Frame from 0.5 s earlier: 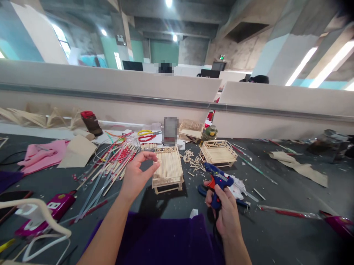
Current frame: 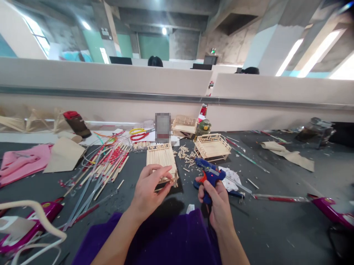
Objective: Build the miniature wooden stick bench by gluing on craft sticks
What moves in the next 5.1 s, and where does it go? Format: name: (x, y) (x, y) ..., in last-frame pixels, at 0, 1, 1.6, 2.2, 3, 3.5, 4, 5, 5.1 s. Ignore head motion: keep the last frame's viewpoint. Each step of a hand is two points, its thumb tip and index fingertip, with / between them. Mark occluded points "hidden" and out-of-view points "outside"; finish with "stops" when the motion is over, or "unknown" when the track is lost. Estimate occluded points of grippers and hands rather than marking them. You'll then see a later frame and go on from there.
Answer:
blue hot glue gun: (210, 177) (197, 176) (197, 175) stops
left hand: (168, 180)/(172, 168) (169, 188)/(165, 163) (169, 184)/(166, 161) (171, 186)/(168, 165) (169, 180)/(170, 181) (171, 178)/(172, 179) (171, 176)/(172, 172) (170, 175)/(174, 168) (170, 175)/(174, 167)
right hand: (205, 180)/(202, 179) (182, 186)/(187, 179) (182, 184)/(187, 178) (181, 183)/(187, 178) (182, 181)/(188, 177) stops

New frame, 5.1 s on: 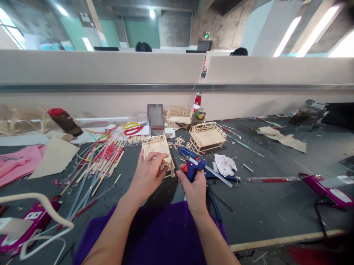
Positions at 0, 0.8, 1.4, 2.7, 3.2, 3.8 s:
blue hot glue gun: (192, 162) (193, 162) (193, 163) (197, 178) stops
right hand: (179, 170)/(183, 166) (180, 169)/(184, 166) (180, 170)/(184, 166) (188, 185)/(188, 184) stops

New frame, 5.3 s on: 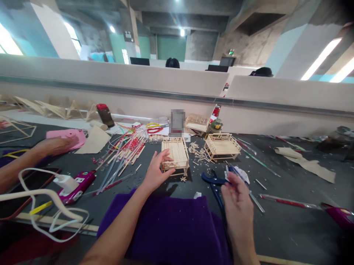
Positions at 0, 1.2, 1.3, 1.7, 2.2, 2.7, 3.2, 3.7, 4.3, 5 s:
blue hot glue gun: (235, 174) (236, 182) stops
left hand: (174, 169)/(169, 151) (173, 166)/(170, 150) (173, 166)/(170, 150) (173, 165)/(171, 150) (173, 166)/(170, 150) (173, 166)/(169, 150) (173, 165)/(169, 150) (173, 165)/(170, 151) (162, 163)/(162, 150) (166, 165)/(166, 152)
right hand: (220, 184)/(224, 176) (180, 176)/(175, 166) (179, 176)/(175, 166) (179, 176)/(174, 166) (178, 176)/(174, 166) (178, 175)/(174, 166) (179, 174)/(177, 164) (179, 175)/(176, 165) (195, 175)/(192, 176) (189, 172)/(185, 172)

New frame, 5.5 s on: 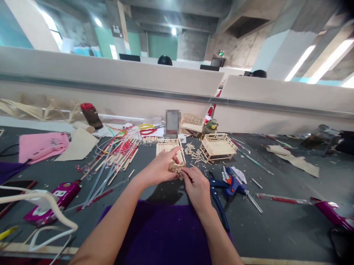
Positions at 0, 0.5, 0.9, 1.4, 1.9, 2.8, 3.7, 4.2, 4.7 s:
left hand: (180, 175)/(183, 148) (179, 172)/(185, 149) (179, 169)/(187, 149) (179, 168)/(187, 148) (179, 169)/(188, 149) (179, 168)/(187, 149) (177, 168)/(186, 148) (178, 167)/(185, 147) (179, 167)/(185, 147)
right hand: (185, 172)/(180, 170) (184, 172)/(180, 170) (190, 172)/(185, 169) (193, 172)/(189, 170) (190, 173)/(185, 170) (186, 176)/(180, 171) (195, 170)/(191, 169) (188, 174)/(183, 171) (186, 176)/(179, 172)

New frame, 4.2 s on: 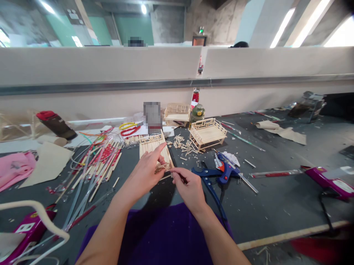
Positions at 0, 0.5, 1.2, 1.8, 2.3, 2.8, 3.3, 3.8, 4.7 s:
small star-shaped stick ornament: (166, 168) (165, 168) (166, 168) (166, 169) (166, 170) (165, 170) (175, 184) (156, 202) (204, 196)
left hand: (163, 167)/(167, 144) (164, 168)/(166, 144) (162, 169)/(167, 145) (162, 169)/(166, 146) (161, 171)/(167, 147) (163, 173)/(166, 147) (167, 192)/(166, 175) (160, 205)/(158, 197) (210, 196)/(209, 198)
right hand: (175, 173)/(169, 171) (173, 176)/(166, 172) (175, 176)/(168, 172) (172, 179)/(166, 175) (174, 177)/(168, 172) (170, 175)/(165, 172) (178, 186)/(176, 188) (212, 196)/(205, 194) (245, 174)/(239, 172)

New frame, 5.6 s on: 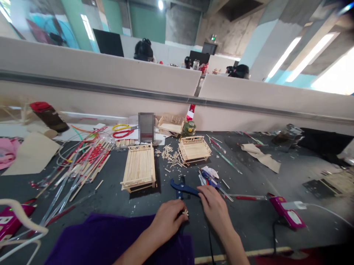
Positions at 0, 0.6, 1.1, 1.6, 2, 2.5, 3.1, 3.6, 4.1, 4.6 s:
blue-handled cutter: (182, 190) (179, 184) (177, 186) (193, 190) (177, 215) (168, 219) stops
small star-shaped stick ornament: (185, 213) (173, 204) (175, 200) (172, 202) (159, 207) (159, 213) (159, 213) (159, 214) (159, 214) (159, 211)
left hand: (188, 215)/(186, 216) (177, 205)/(177, 207) (179, 204)/(180, 203) (176, 205)/(176, 198) (163, 211)/(165, 205) (159, 217)/(164, 214) (155, 218)/(160, 217) (156, 218)/(161, 220) (155, 219)/(158, 229) (157, 222)/(162, 226)
right hand: (205, 193)/(199, 189) (194, 192)/(190, 187) (170, 221)/(179, 186) (186, 213)/(181, 196) (185, 228)/(180, 199) (181, 228)/(175, 198) (179, 226)/(177, 198) (179, 226)/(177, 197) (178, 229)/(177, 199) (178, 234)/(172, 210)

